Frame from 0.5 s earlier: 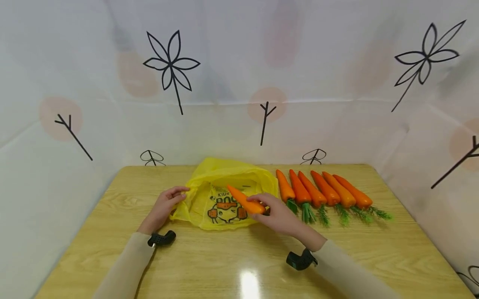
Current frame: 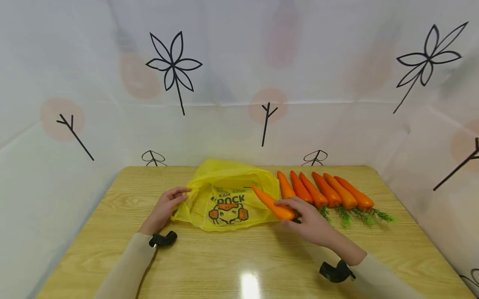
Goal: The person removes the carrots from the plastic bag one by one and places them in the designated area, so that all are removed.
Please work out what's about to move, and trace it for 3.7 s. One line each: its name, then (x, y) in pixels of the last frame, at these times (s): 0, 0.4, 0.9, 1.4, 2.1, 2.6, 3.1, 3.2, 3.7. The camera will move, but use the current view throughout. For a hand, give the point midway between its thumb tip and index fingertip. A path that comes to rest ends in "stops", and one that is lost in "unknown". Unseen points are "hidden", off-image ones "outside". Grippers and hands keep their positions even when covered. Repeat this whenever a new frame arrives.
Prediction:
orange toy carrot: (274, 205) (292, 206) (322, 200) (358, 188) (381, 188) (373, 195) (369, 195) (368, 194) hidden
right hand: (284, 213) (303, 214) (333, 206) (368, 196) (391, 194) (386, 200) stops

